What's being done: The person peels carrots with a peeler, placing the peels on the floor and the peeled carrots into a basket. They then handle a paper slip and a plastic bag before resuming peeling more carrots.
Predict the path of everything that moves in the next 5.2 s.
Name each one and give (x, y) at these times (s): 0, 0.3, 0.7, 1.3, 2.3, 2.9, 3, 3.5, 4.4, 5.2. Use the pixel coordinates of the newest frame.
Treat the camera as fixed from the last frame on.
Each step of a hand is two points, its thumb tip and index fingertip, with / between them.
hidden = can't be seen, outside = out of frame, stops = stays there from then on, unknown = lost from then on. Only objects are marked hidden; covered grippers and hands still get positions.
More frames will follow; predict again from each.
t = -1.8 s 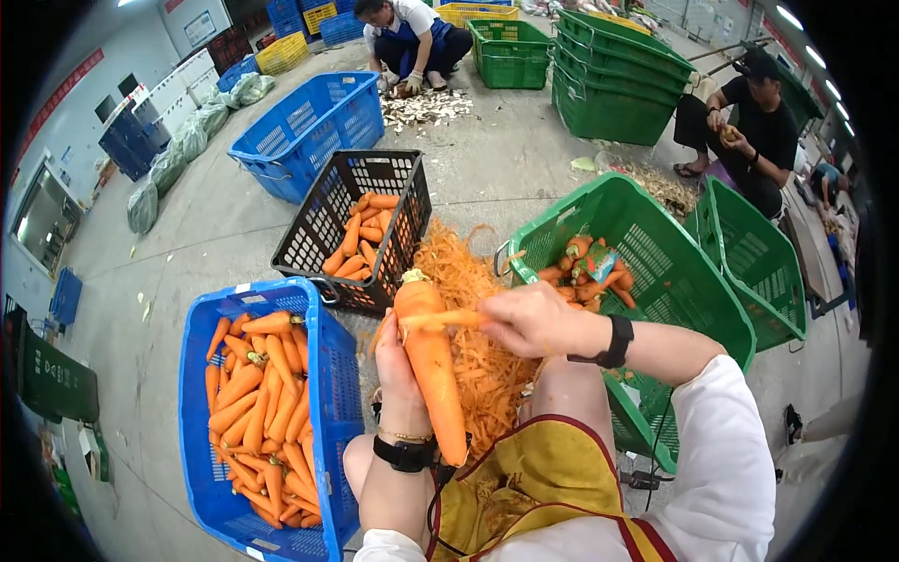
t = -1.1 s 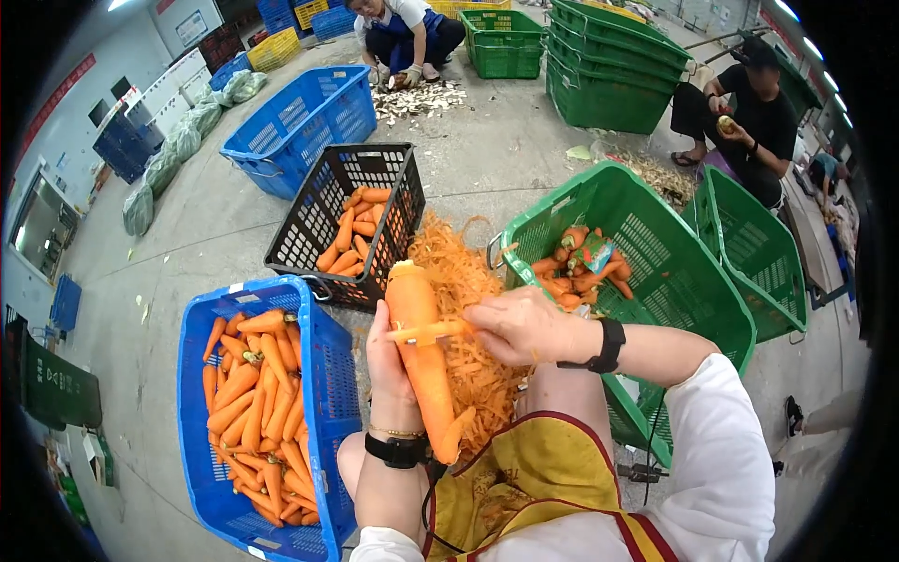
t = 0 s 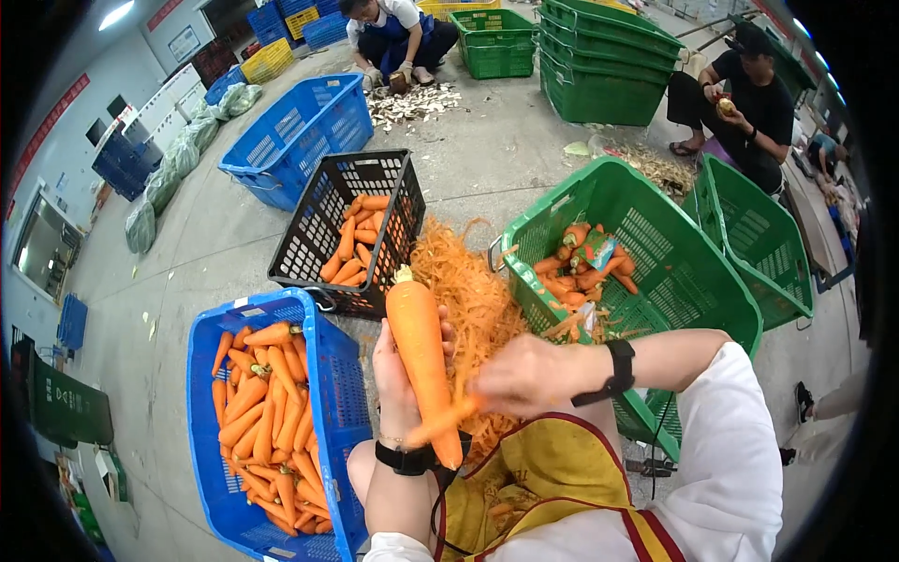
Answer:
orange peeler: (444, 420) (442, 353) (451, 437) (448, 366) (441, 270) (449, 374) (451, 269) (454, 434) (445, 314) (441, 316)
large carrot with stem: (424, 365) (426, 370) (425, 362) (430, 373) (435, 377) (436, 376) (439, 381) (429, 375) (446, 382) (457, 370)
left hand: (385, 313)/(427, 304) (386, 314)/(436, 306) (386, 311)/(431, 298) (385, 311)/(427, 300) (390, 308)/(429, 301) (392, 311)/(434, 303) (389, 312)/(432, 305) (387, 312)/(432, 302) (413, 329)/(443, 310) (473, 342)/(437, 310)
right hand: (481, 371)/(489, 363) (487, 369)/(488, 362) (486, 364)/(493, 356) (488, 367)/(496, 357) (479, 327)/(491, 320) (485, 348)/(498, 340) (490, 309)/(500, 302) (487, 374)/(498, 364) (492, 314)/(502, 306) (487, 309)/(495, 303)

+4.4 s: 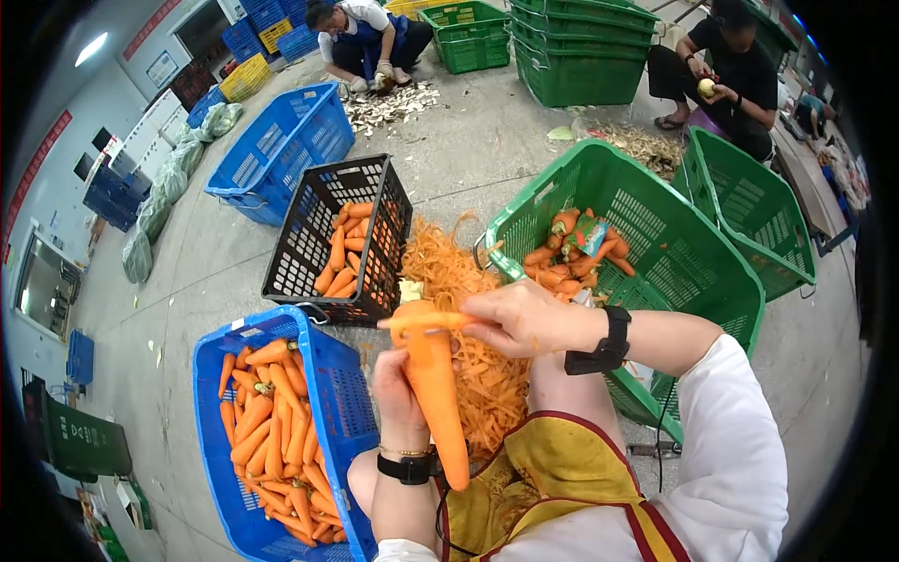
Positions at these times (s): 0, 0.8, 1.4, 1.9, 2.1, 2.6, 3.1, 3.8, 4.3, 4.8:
orange peeler: (426, 322) (423, 324) (595, 222) (568, 245) (571, 242) (632, 206) (455, 272) (433, 294) (448, 402) (428, 290)
large carrot with stem: (434, 389) (446, 376) (225, 392) hidden hidden hidden hidden hidden hidden hidden
slender carrot with stem: hidden hidden hidden hidden hidden (587, 213) (432, 357) (443, 373) (424, 367) (437, 375)
left hand: (396, 340)/(426, 317) (459, 347)/(421, 317) (231, 387)/(247, 357) (310, 338)/(323, 316) (315, 333)/(333, 317) (462, 336)/(441, 301) (394, 319)/(427, 310) (400, 325)/(435, 315) (386, 325)/(430, 313) (400, 324)/(441, 314)
right hand: (473, 318)/(483, 309) (468, 314)/(477, 306) (604, 236)/(608, 233) (561, 258)/(567, 271) (560, 254)/(566, 267) (629, 233)/(628, 234) (500, 295)/(499, 281) (471, 331)/(484, 320) (473, 370)/(483, 356) (471, 321)/(481, 313)

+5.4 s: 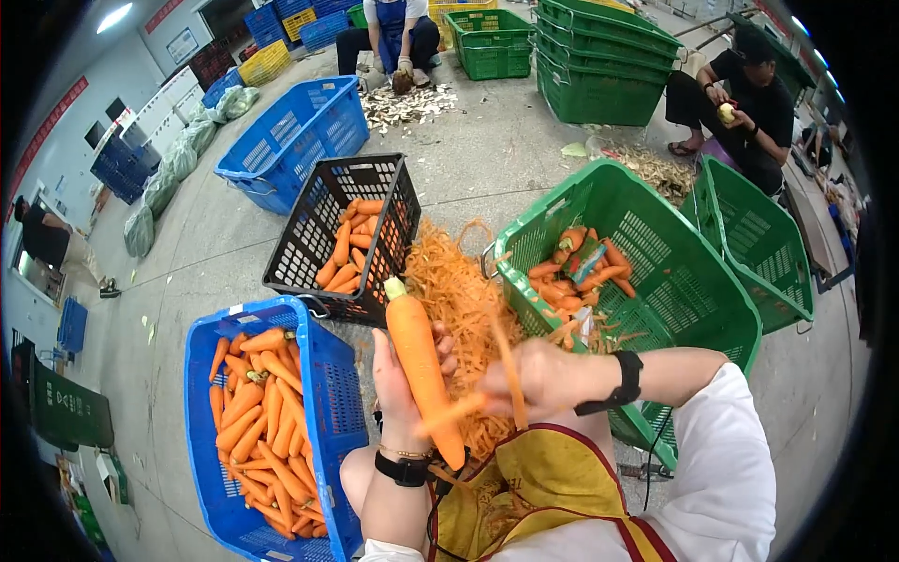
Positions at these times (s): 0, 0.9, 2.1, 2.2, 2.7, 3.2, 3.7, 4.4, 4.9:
orange peeler: (451, 413) (449, 346) (447, 443) (438, 288) (445, 449) (442, 356) (454, 472) (447, 254) (622, 239)
slender carrot with stem: (423, 375) (434, 380) (423, 385) (433, 390) (427, 384) (433, 391) (412, 384) (422, 390) hidden
left hand: (385, 327)/(430, 317) (388, 328)/(427, 316) (386, 326)/(429, 321) (393, 325)/(436, 319) (392, 326)/(432, 312) (398, 329)/(436, 315) (385, 325)/(425, 316) (391, 334)/(432, 321) (236, 375)/(262, 354)
right hand: (492, 392)/(501, 382) (477, 354)/(483, 346) (479, 371)/(486, 366) (479, 350)/(489, 346) (482, 396)/(484, 387) (486, 356)/(492, 348) (483, 425)/(493, 409) (475, 279)/(486, 271) (622, 260)/(625, 260)

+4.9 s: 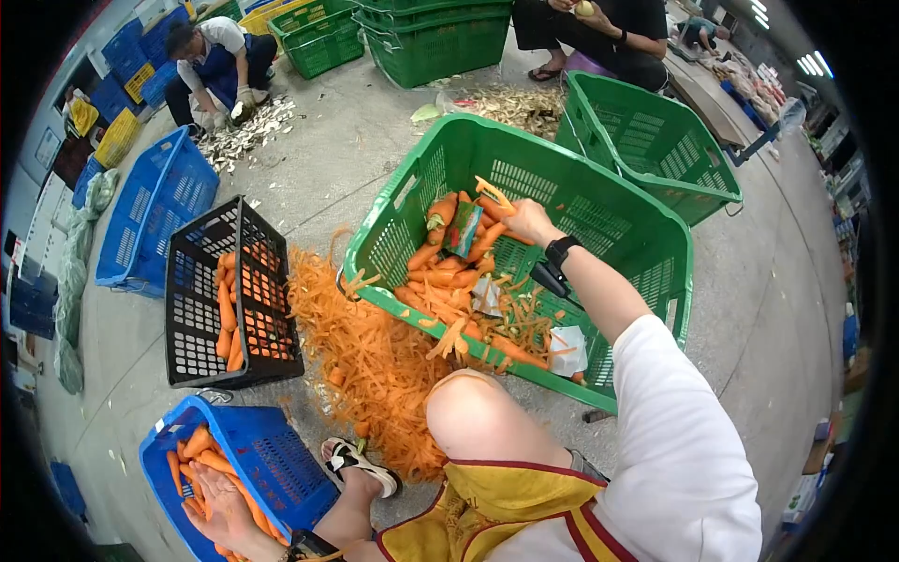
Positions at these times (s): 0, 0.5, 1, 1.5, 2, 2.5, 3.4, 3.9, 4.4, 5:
orange peeler: (494, 195) (520, 226) (510, 189) (355, 322) (265, 345) (353, 519) (281, 417) (273, 323) (308, 459) (294, 422)
thick carrot: (487, 240) (487, 240) (485, 227) (274, 402) (298, 464) (293, 457) (306, 461) (313, 467) (303, 459) (314, 459)
left hand: (182, 502)/(192, 469) (207, 446)/(220, 427) (222, 444)/(241, 420) (267, 435)/(235, 397) (247, 448)/(277, 420) (246, 430)/(280, 416) (258, 431)/(288, 406) (258, 436)/(296, 415) (259, 424)/(288, 408) (252, 429)/(282, 406)
right hand: (502, 219)/(506, 216) (505, 232)/(506, 240) (491, 204)/(495, 208) (327, 354)/(328, 375) (287, 390)/(300, 378) (361, 493)/(351, 481) (318, 410)/(332, 393) (312, 346)/(327, 332) (342, 447)/(347, 431) (346, 447)/(351, 429)

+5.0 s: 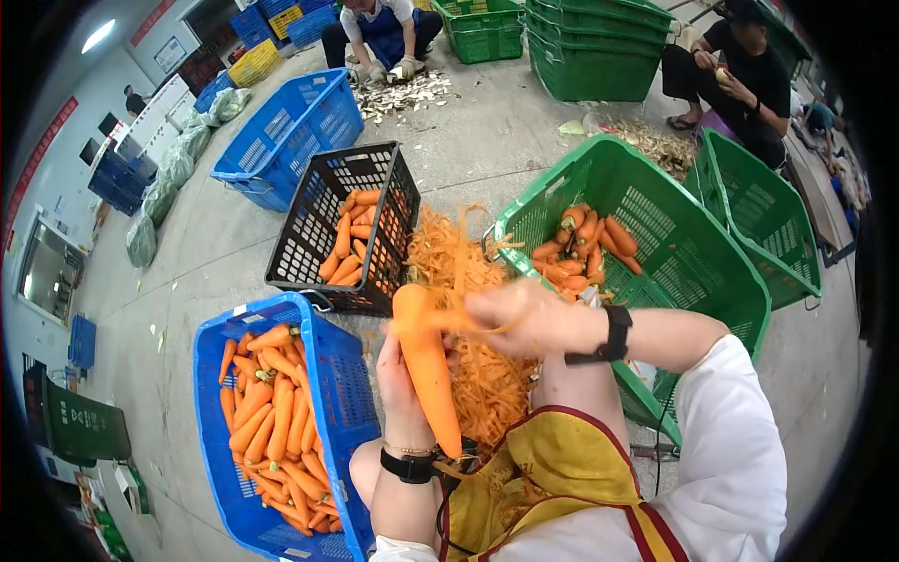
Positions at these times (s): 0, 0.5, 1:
orange peeler: (433, 323) (431, 365) (430, 340)

